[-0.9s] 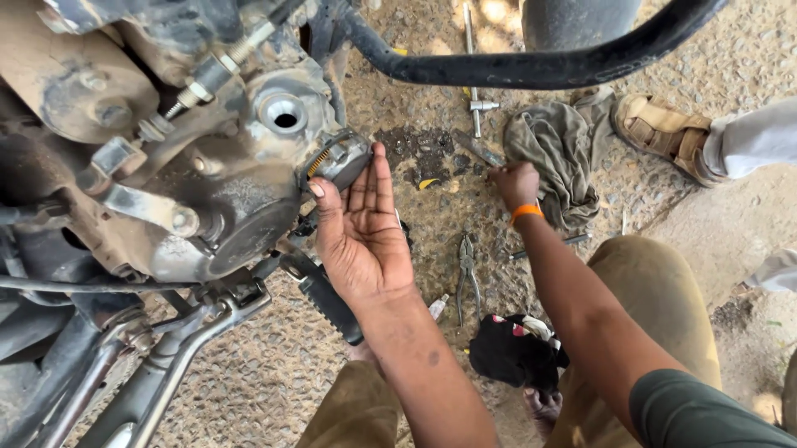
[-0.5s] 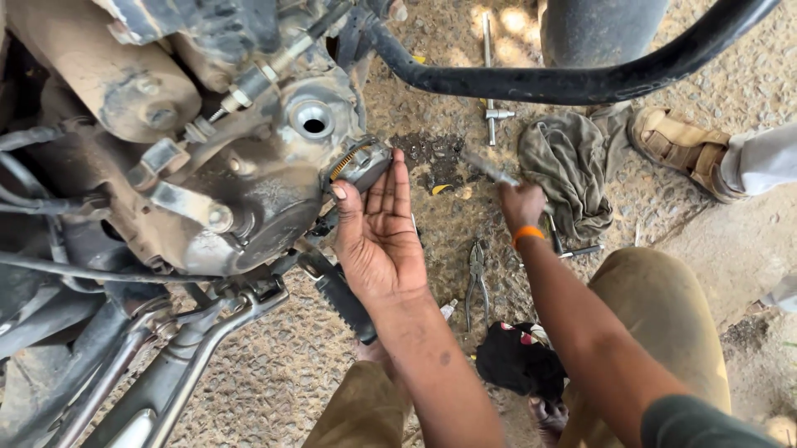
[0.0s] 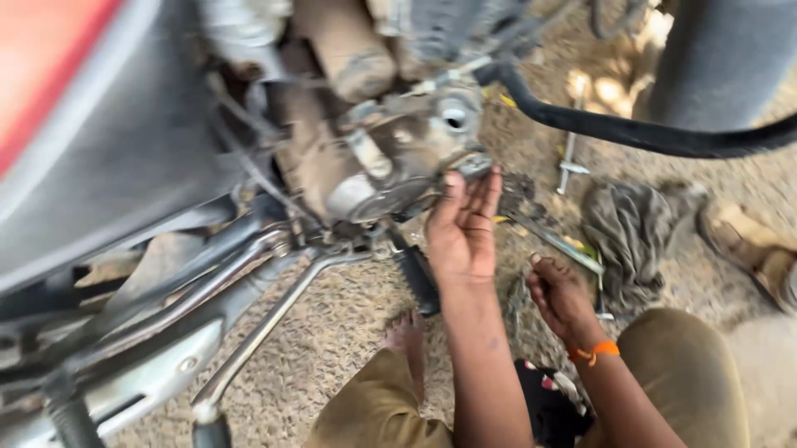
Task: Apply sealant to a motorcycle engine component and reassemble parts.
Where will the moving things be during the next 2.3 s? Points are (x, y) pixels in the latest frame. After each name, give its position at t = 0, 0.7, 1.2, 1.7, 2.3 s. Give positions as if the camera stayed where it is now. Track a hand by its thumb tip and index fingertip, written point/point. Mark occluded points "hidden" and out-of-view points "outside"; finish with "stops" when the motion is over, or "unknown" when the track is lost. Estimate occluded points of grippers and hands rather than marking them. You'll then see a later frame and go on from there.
left hand: (448, 179)/(460, 167) (460, 181)/(471, 169) (462, 182)/(468, 173) stops
right hand: (536, 258)/(538, 270) (551, 205)/(544, 213) (498, 195)/(506, 181) (491, 192)/(499, 177) (487, 173)/(497, 192)

